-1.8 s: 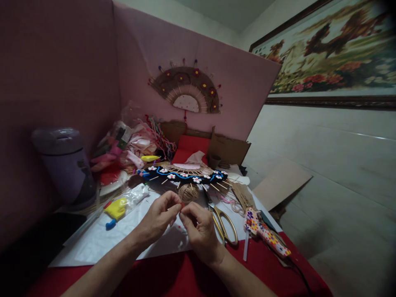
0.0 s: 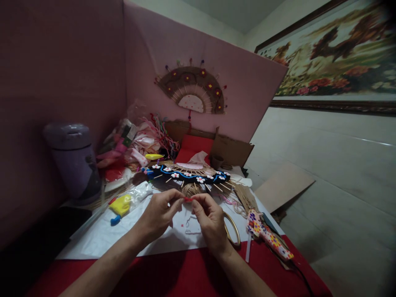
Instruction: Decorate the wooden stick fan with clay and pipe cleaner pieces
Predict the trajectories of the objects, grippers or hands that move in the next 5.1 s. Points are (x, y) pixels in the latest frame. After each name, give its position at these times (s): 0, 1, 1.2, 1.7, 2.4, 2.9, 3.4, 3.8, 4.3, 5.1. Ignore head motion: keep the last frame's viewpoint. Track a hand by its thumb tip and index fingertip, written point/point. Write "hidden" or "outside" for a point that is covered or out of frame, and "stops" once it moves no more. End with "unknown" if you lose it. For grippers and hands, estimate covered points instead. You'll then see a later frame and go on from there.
red pipe cleaner piece with coiled end: (187, 200) (186, 202) (183, 202) (188, 209) (188, 207) (190, 208) (187, 202) (187, 204) (187, 207) (187, 203)
left hand: (185, 201)/(187, 205) (186, 201)/(184, 207) (180, 201)/(180, 208) (188, 209)/(186, 214) (184, 208)/(192, 207) (188, 200)/(185, 206) (187, 197)/(184, 208) (187, 198)/(187, 203) (189, 208)/(186, 212) (189, 200)/(185, 205)
right hand: (195, 202)/(191, 202) (191, 207)/(187, 211) (189, 212)/(184, 214) (189, 206)/(189, 212) (188, 208)/(191, 220) (200, 195)/(188, 208) (189, 203)/(189, 214) (189, 203)/(190, 214) (191, 206)/(190, 214) (191, 213)/(186, 216)

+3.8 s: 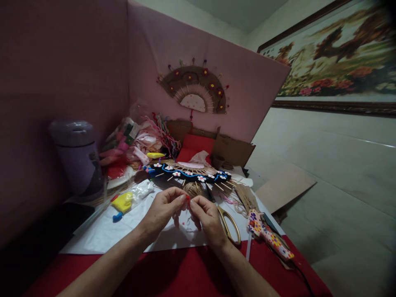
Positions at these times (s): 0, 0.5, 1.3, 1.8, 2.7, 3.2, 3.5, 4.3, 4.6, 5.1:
gold-handled scissors: (224, 219) (224, 219) (224, 219) (224, 219) (224, 219) (224, 219) (224, 219) (216, 216) (218, 218) (244, 251)
left hand: (189, 195)/(188, 201) (191, 206)/(188, 210) (190, 198)/(186, 203) (193, 204)/(191, 202) (188, 194)/(185, 197) (193, 200)/(190, 200) (192, 200)/(192, 199) (186, 194)/(185, 193) stops
right hand: (191, 201)/(191, 212) (192, 204)/(192, 212) (193, 211)/(187, 213) (197, 208)/(191, 203) (198, 208)/(194, 205) (194, 215)/(187, 210) (196, 209)/(193, 208) (224, 224)/(223, 221) (222, 226)/(222, 213) (232, 245)/(238, 257)

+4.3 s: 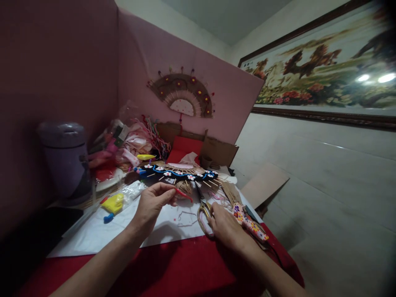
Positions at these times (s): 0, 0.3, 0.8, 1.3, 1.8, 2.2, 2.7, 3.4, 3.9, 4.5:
gold-handled scissors: (205, 210) (206, 211) (228, 232) (208, 237) (198, 228) (197, 228) (195, 226) (195, 225) (195, 226) (210, 228)
left hand: (177, 190)/(177, 189) (178, 190)/(176, 190) (177, 189)/(175, 190) (171, 186)/(167, 185) (178, 193)/(171, 186) (180, 197)/(173, 188) (180, 197)/(173, 190) (179, 201)/(174, 188) (180, 199)/(173, 187) (179, 194)/(180, 187)
right hand: (212, 217)/(211, 215) (210, 219)/(210, 208) (219, 231)/(224, 242) (199, 257)/(207, 241) (190, 234)/(197, 220) (188, 235)/(193, 218) (183, 234)/(189, 226) (183, 236)/(189, 227) (185, 238)/(190, 226) (199, 238)/(205, 235)

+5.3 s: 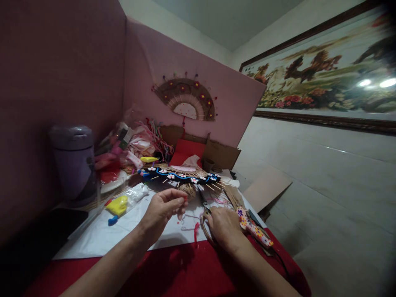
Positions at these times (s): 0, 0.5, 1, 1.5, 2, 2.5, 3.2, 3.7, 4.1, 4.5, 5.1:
gold-handled scissors: (207, 212) (220, 214) stops
left hand: (187, 200)/(187, 197) (183, 198)/(180, 192) (188, 200)/(183, 196) (189, 201)/(181, 196) (189, 201)/(182, 197) (188, 202)/(182, 198) (186, 199)/(182, 195) (184, 196)/(181, 193) (185, 198)/(181, 195) (183, 196)/(181, 204) (177, 202)/(178, 210)
right hand: (208, 213)/(212, 218) (182, 194)/(183, 199) (186, 199)/(186, 202) (186, 201)/(186, 205) (188, 200)/(187, 205) (184, 203)/(186, 205) (184, 197)/(185, 203) (183, 199)/(185, 203) (182, 200)/(184, 203) (183, 199)/(182, 204) (184, 204)/(183, 213)

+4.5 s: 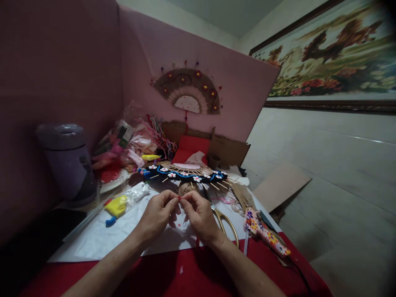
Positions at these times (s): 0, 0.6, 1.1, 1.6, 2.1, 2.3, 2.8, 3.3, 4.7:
left hand: (181, 197)/(180, 206) (175, 203)/(176, 212) (180, 209)/(180, 217) (178, 213)/(179, 218) (184, 198)/(181, 206) (185, 199)/(182, 209) (186, 203)/(181, 213) (184, 195)/(186, 198) (183, 198)/(177, 208)
right hand: (181, 200)/(181, 205) (183, 205)/(182, 215) (184, 214)/(179, 216) (184, 222)/(178, 220) (187, 201)/(182, 201) (183, 205)/(179, 200) (182, 208)/(180, 202) (185, 200)/(184, 206) (180, 204)/(178, 202)

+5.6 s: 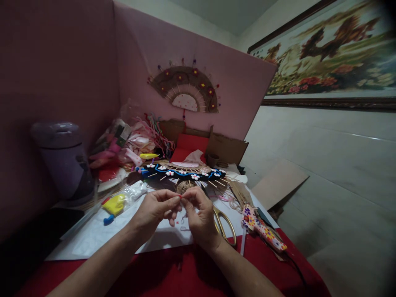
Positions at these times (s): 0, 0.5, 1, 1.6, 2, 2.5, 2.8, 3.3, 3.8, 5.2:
flower-patterned hot glue gun: (260, 227) (260, 227) (260, 227) (260, 227) (260, 227) (260, 227) (260, 227) (260, 227) (260, 227) (274, 206)
left hand: (183, 198)/(183, 201) (183, 198)/(183, 203) (182, 201)/(180, 207) (183, 203)/(181, 209) (183, 199)/(180, 202) (182, 202)/(180, 200) (184, 202)/(181, 200) (184, 202)/(181, 203) (179, 199)/(177, 196) (180, 201)/(179, 198)
right hand: (184, 199)/(183, 201) (183, 199)/(183, 202) (184, 203)/(182, 206) (185, 205)/(183, 209) (186, 199)/(182, 203) (186, 200)/(181, 206) (186, 201)/(181, 206) (185, 207)/(180, 207) (192, 197)/(187, 200) (274, 215)/(274, 204)

